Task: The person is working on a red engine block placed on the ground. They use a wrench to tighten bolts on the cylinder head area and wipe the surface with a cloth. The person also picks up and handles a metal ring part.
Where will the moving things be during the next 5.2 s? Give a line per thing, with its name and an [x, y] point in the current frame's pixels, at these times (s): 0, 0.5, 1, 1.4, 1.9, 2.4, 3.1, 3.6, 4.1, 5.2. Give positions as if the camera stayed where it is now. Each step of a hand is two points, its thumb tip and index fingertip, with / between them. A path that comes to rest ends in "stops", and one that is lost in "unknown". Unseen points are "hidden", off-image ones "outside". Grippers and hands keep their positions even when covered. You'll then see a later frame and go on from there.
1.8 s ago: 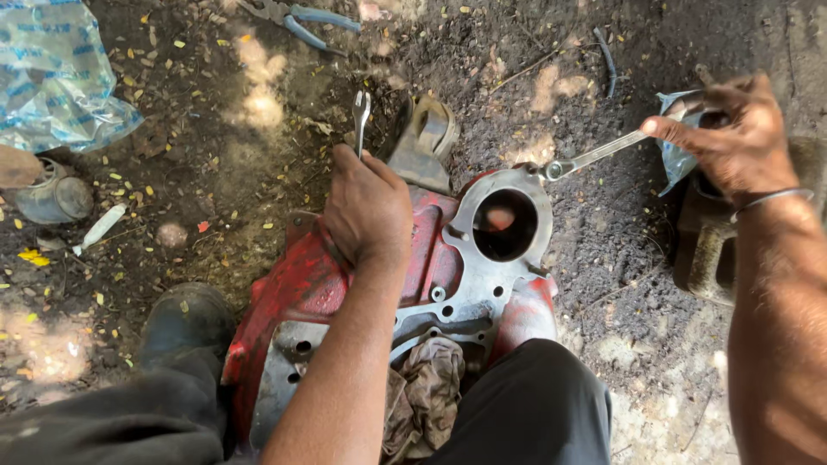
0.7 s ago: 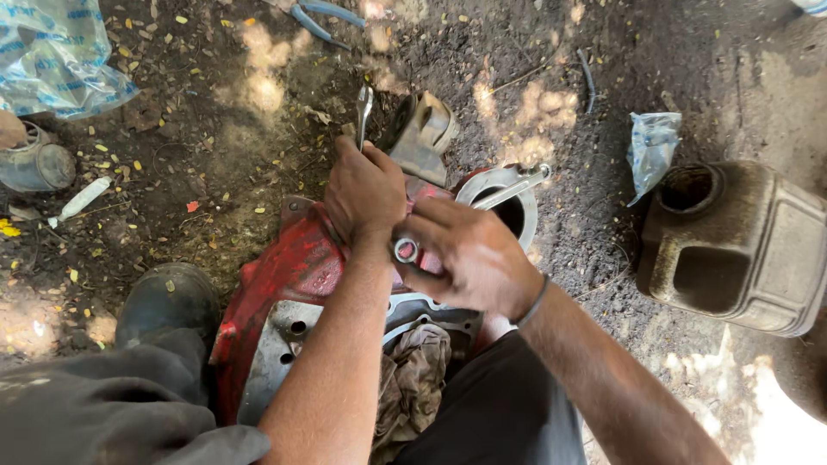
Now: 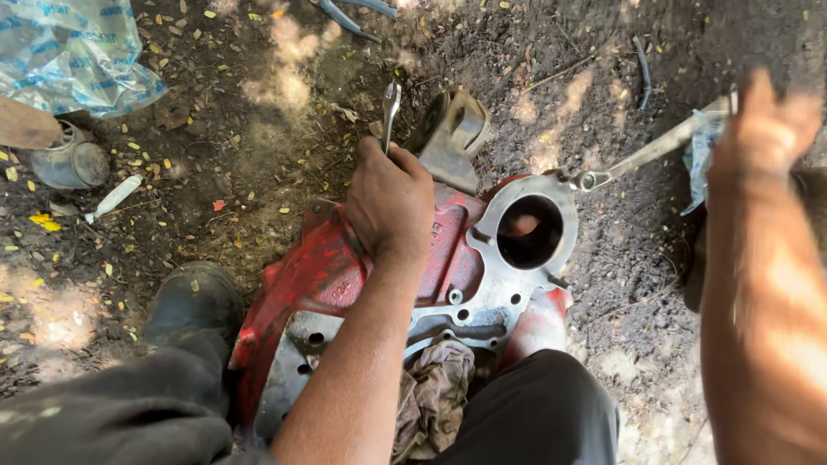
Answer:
long ring spanner: [659, 146] [578, 275] [546, 147] [637, 129] [603, 256] [527, 255] [463, 36] outside [637, 297] [620, 203]
open-ended spanner: [389, 121] [383, 129] [386, 127] [384, 128] [386, 125] [386, 133] [383, 118] [384, 121] [390, 119] [383, 104]
left hand: [395, 145]/[384, 157] [389, 152]/[377, 159] [393, 148]/[382, 160] [391, 153]/[380, 166] [393, 155]/[381, 166] [393, 160]/[378, 157] [393, 138]/[381, 157] [391, 140]/[379, 156] [397, 145]/[383, 155] [393, 130]/[377, 138]
right hand: [760, 93]/[759, 98] [547, 385]/[560, 349] [436, 57]/[468, 55] [706, 59]/[704, 76] [617, 335]/[633, 330] [471, 347]/[464, 309] [434, 41]/[462, 4] outside [716, 329]/[700, 334] [655, 229]/[651, 238]

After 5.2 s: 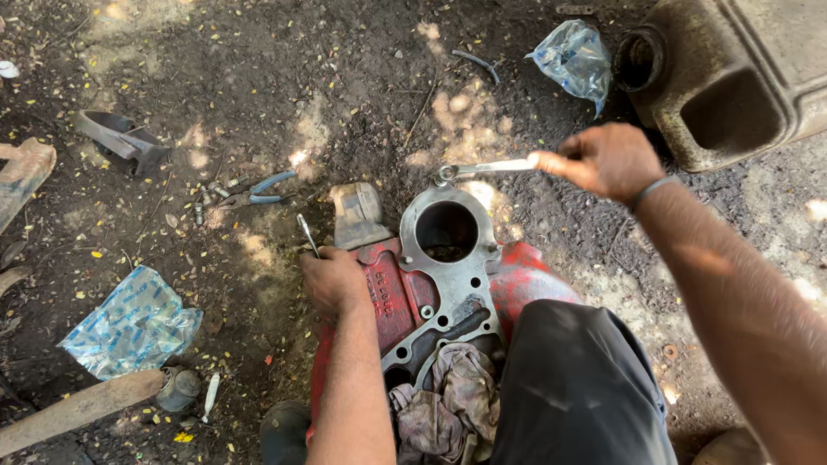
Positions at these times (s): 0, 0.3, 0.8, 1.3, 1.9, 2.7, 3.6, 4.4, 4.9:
long ring spanner: [510, 165] [504, 152] [504, 154] [511, 179] [512, 183] [505, 188] [517, 185] [507, 197] [538, 207]
open-ended spanner: [310, 239] [310, 238] [313, 240] [315, 238] [442, 202] [453, 209] [441, 190] [472, 203] [491, 212]
left hand: [324, 248]/[325, 257] [325, 247]/[327, 258] [327, 249]/[323, 262] [330, 250]/[328, 261] [439, 229]/[444, 230] [470, 229]/[470, 227] [444, 197]/[459, 216] [467, 206]/[485, 208] [493, 219]/[504, 228]
right hand: [538, 165]/[565, 164] [531, 151]/[568, 135] [525, 162]/[559, 146] [517, 187]/[560, 184] [519, 193]/[561, 198] [527, 197]/[568, 211] [539, 193]/[563, 210] [539, 204]/[566, 218] [554, 220]/[584, 229]

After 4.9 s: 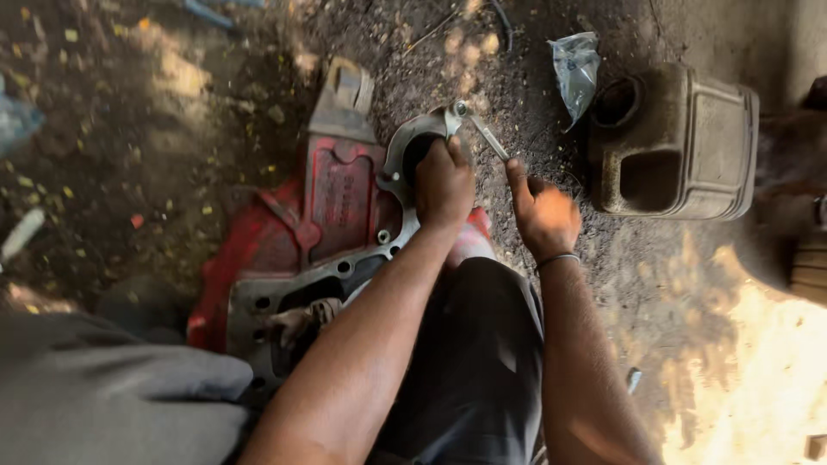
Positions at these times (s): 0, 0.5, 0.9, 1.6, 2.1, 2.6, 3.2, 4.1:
long ring spanner: [496, 146] [499, 144] [523, 137] [482, 150] [486, 156] [493, 151] [495, 137] [476, 150]
open-ended spanner: [452, 127] [459, 107] [452, 113] stops
left hand: [453, 134]/[453, 151] [460, 116]/[457, 135] [450, 121]/[451, 143] stops
right hand: [509, 164]/[519, 189] [503, 162]/[513, 191] [541, 156]/[536, 200] [491, 173]/[487, 213] [477, 186]/[495, 213] [496, 182]/[513, 201] [502, 166]/[522, 177] [487, 175]/[471, 216]

